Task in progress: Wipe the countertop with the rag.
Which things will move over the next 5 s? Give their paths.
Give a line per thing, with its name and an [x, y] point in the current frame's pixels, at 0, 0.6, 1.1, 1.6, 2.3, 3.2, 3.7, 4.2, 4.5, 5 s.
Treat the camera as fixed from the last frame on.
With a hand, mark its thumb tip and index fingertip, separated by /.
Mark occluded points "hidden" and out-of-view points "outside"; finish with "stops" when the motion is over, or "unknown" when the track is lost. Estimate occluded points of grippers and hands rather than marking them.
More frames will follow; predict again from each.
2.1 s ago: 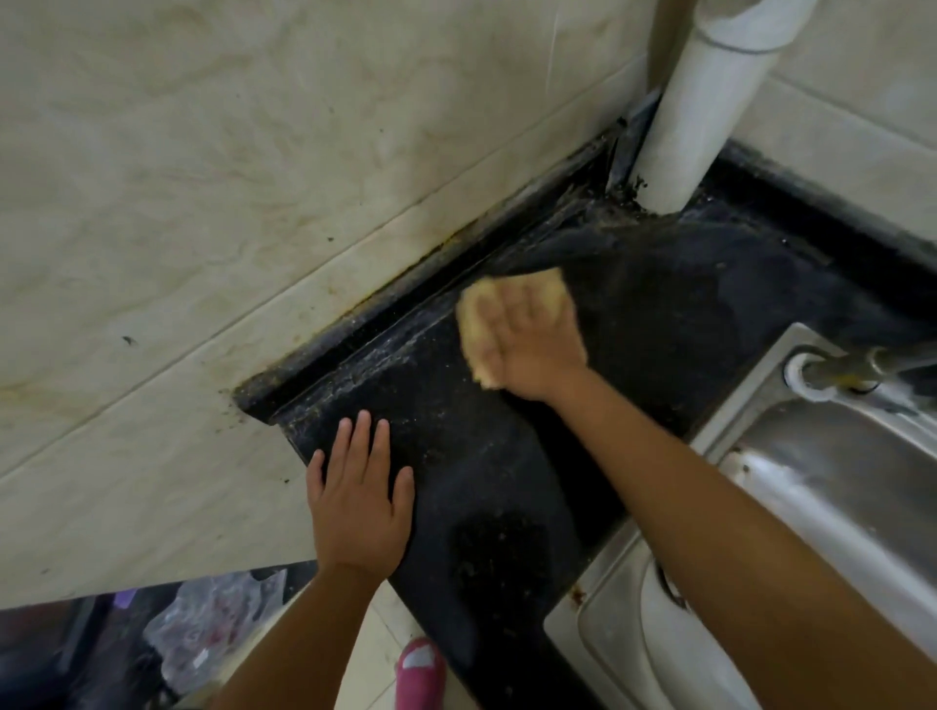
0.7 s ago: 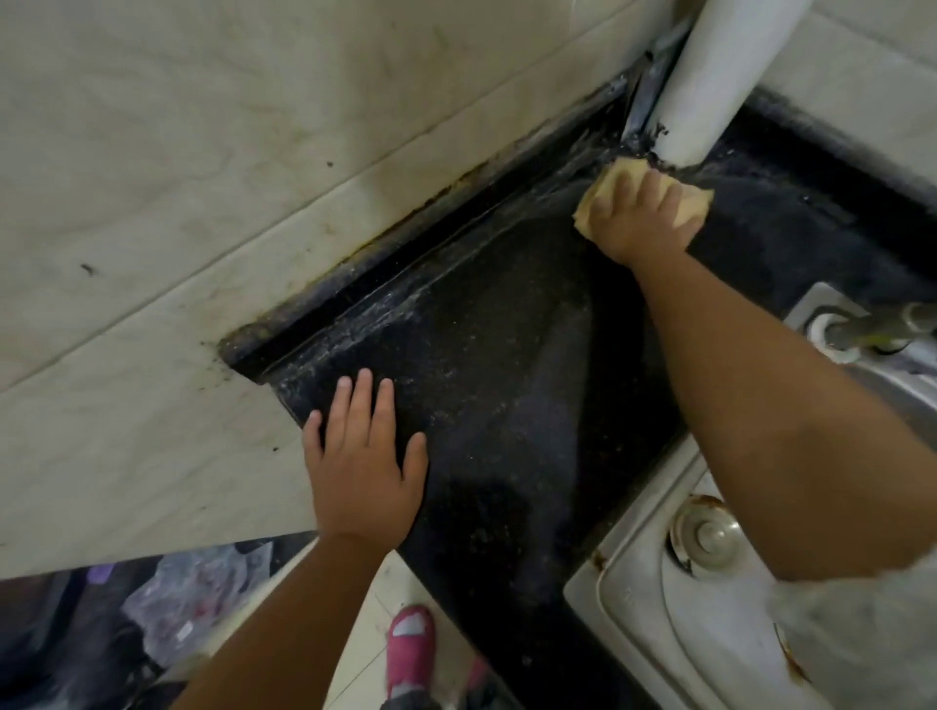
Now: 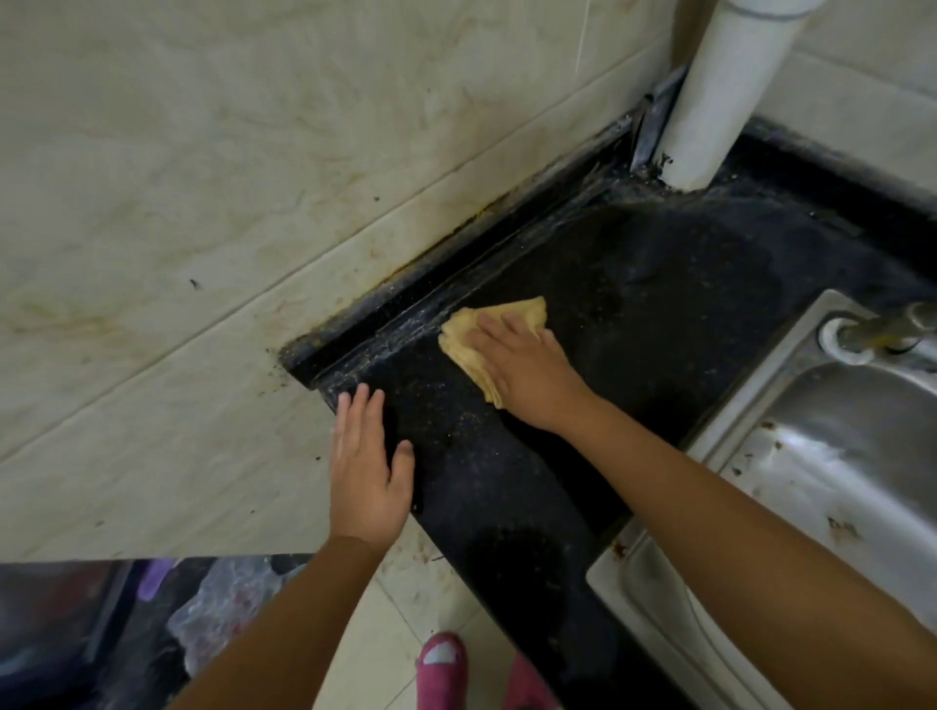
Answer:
yellow rag: [490, 340] [550, 381] [531, 415] [569, 429] [703, 233] [754, 226] [874, 284] [803, 235] [761, 256] [771, 356]
left hand: [408, 432]/[377, 382] [338, 522]/[346, 545] [396, 472]/[372, 409] [467, 404]/[434, 359] [598, 304]/[597, 264] [600, 306]/[596, 266] [605, 300]/[596, 271] [598, 309]/[597, 270] [599, 312]/[596, 271] [609, 312]/[611, 271]
right hand: [483, 361]/[459, 322] [564, 425]/[513, 386] [516, 431]/[508, 412] [556, 440]/[536, 411] [658, 240]/[664, 207] [721, 223]/[742, 197] [832, 256]/[901, 272] [756, 219]/[801, 211] [718, 247]/[762, 229] [756, 367]/[761, 359]

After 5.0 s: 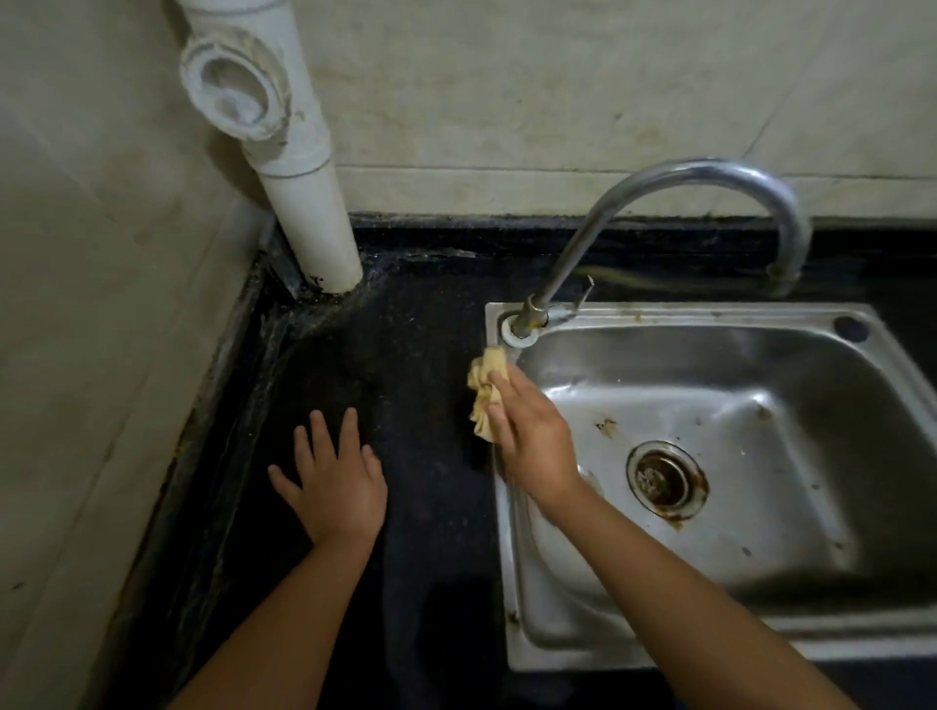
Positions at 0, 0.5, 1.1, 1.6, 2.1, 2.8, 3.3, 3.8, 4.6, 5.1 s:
yellow rag: [488, 391] [845, 376] [810, 286] [775, 293] [860, 288] [857, 291] [806, 287] [665, 279] [573, 281] [651, 297]
left hand: [365, 438]/[341, 401] [660, 450]/[656, 406] [770, 414]/[756, 391] [808, 287]/[784, 263] [897, 284]/[881, 259] [894, 284]/[868, 259] [843, 281]/[812, 256] [689, 276]/[652, 270] [606, 274]/[569, 263] [675, 291]/[639, 277]
right hand: [485, 409]/[484, 392] [845, 394]/[854, 359] [848, 295]/[827, 276] [919, 313]/[922, 289] [936, 313]/[936, 291] [935, 324]/[909, 328] outside/[935, 296] [883, 301]/[865, 281] [829, 306]/[776, 277] [854, 303]/[780, 276]

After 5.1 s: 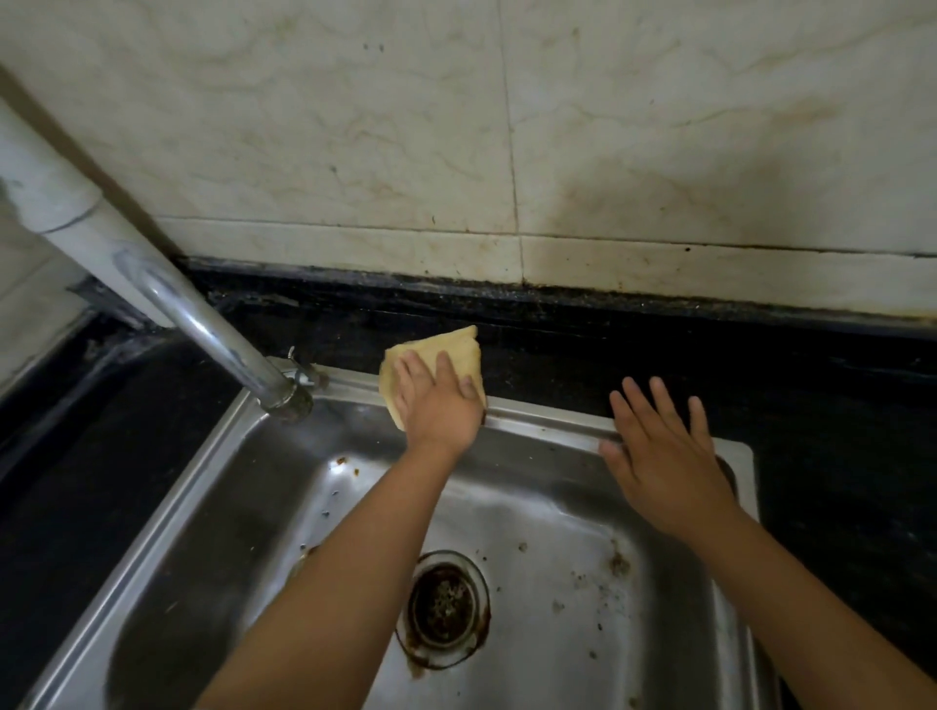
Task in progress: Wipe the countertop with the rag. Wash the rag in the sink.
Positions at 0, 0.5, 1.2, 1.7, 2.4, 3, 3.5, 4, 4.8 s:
yellow rag: [433, 375] [373, 348] [607, 382] [589, 369] [393, 596] [345, 577] [356, 512] [375, 509] [350, 500]
metal faucet lever: [297, 362] [297, 362] [297, 362] [297, 362] [297, 362] [297, 362] [300, 363] [274, 383] [292, 385]
left hand: [458, 372]/[436, 347] [402, 346]/[364, 332] [641, 404]/[622, 361] [630, 395]/[603, 350] [397, 580]/[402, 587] [270, 452]/[281, 400] [301, 372]/[310, 326] [297, 416]/[309, 363] [398, 429]/[404, 450]
right hand: [616, 441]/[605, 373] [599, 448]/[605, 380] [711, 418]/[721, 350] [803, 484]/[825, 440] [546, 574]/[544, 509] [387, 524]/[354, 528] [380, 482]/[407, 443] [389, 496]/[435, 453] [325, 489]/[338, 464]

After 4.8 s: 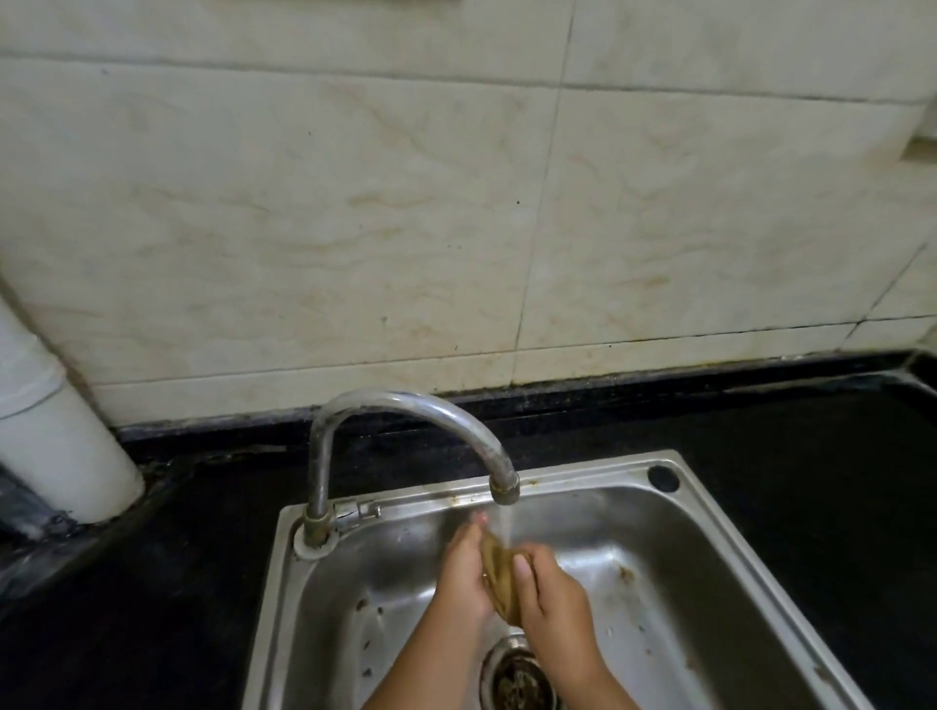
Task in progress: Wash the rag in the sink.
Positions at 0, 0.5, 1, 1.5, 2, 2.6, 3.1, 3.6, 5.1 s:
yellow rag: [499, 575] [513, 578] [495, 583] [505, 583] [512, 587] [505, 560] [503, 608] [484, 576] [505, 576]
left hand: [486, 513]/[506, 524] [482, 536]/[486, 531] [477, 533]/[483, 523] [472, 522]/[484, 516] [491, 543]/[497, 535] [486, 516]/[501, 519] [510, 544]/[518, 554] [476, 533]/[485, 525] [489, 526]/[476, 503]
right hand: [514, 555]/[502, 538] [538, 517]/[538, 537] [502, 557]/[496, 565] [527, 544]/[527, 557] [545, 532]/[538, 538] [513, 548]/[509, 562] [513, 503]/[505, 495] [510, 571]/[500, 582] [534, 527]/[524, 535]

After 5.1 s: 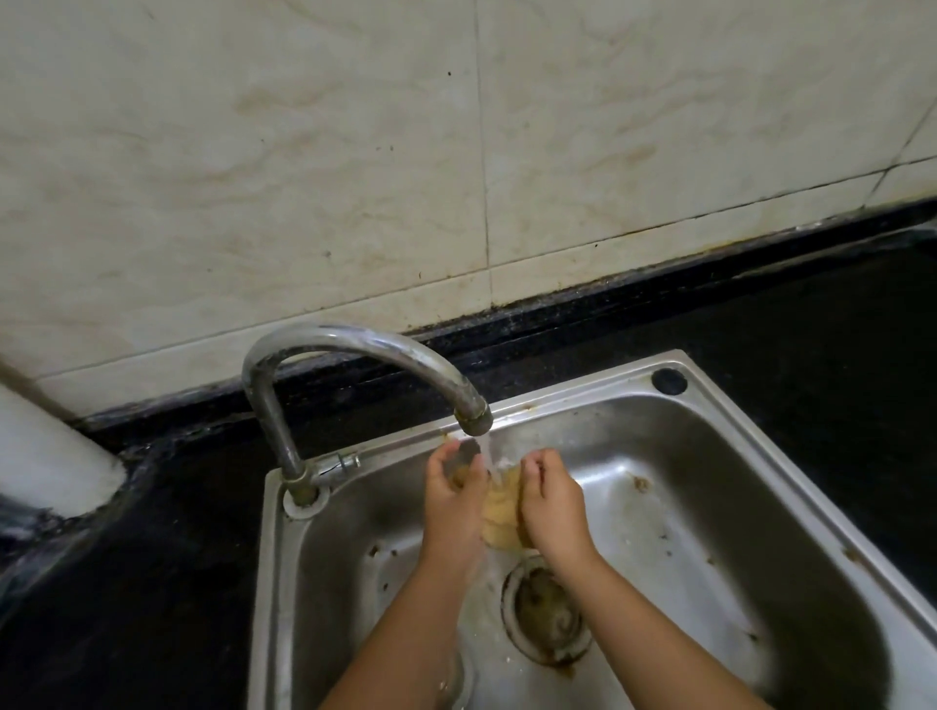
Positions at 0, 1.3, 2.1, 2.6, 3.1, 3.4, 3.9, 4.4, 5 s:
yellow rag: [502, 507] [501, 509] [509, 524] [486, 505] [491, 511] [521, 521] [513, 524] [491, 507] [489, 520]
left hand: [480, 459]/[464, 437] [486, 468]/[463, 429] [505, 496]/[497, 493] [463, 484]/[457, 466] [461, 461]/[477, 466] [509, 469]/[523, 470] [493, 470]/[515, 470] [477, 464]/[489, 465] [477, 459]/[491, 463]
right hand: [527, 452]/[518, 463] [524, 441]/[513, 442] [517, 438]/[503, 416] [513, 521]/[515, 517] [493, 472]/[492, 489] [515, 451]/[520, 466] [508, 440]/[512, 456] [507, 482]/[509, 498] [487, 461]/[472, 481]

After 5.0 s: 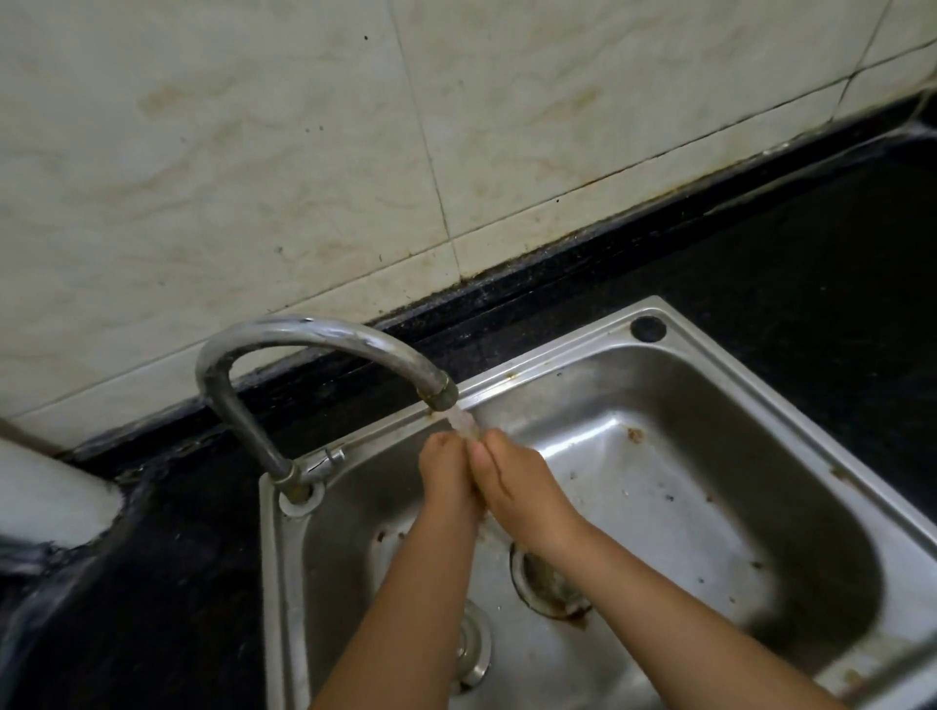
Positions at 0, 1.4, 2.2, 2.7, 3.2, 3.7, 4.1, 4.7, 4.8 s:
yellow rag: [477, 490] [479, 489] [500, 473] [482, 477] [483, 496] [478, 500] [506, 508] [478, 485] [472, 495]
left hand: [461, 433]/[474, 434] [447, 437]/[450, 445] [476, 444]/[481, 460] [462, 462]/[449, 437] [463, 446]/[486, 455] [449, 426]/[477, 458] [474, 431]/[500, 456] [448, 421]/[474, 446] [449, 422]/[469, 449]
right hand: [466, 433]/[454, 455] [472, 433]/[476, 459] [506, 444]/[505, 410] [510, 461]/[514, 466] [496, 455]/[493, 451] [487, 436]/[488, 464] [494, 417]/[493, 442] [492, 447]/[490, 468] [470, 467]/[465, 490]

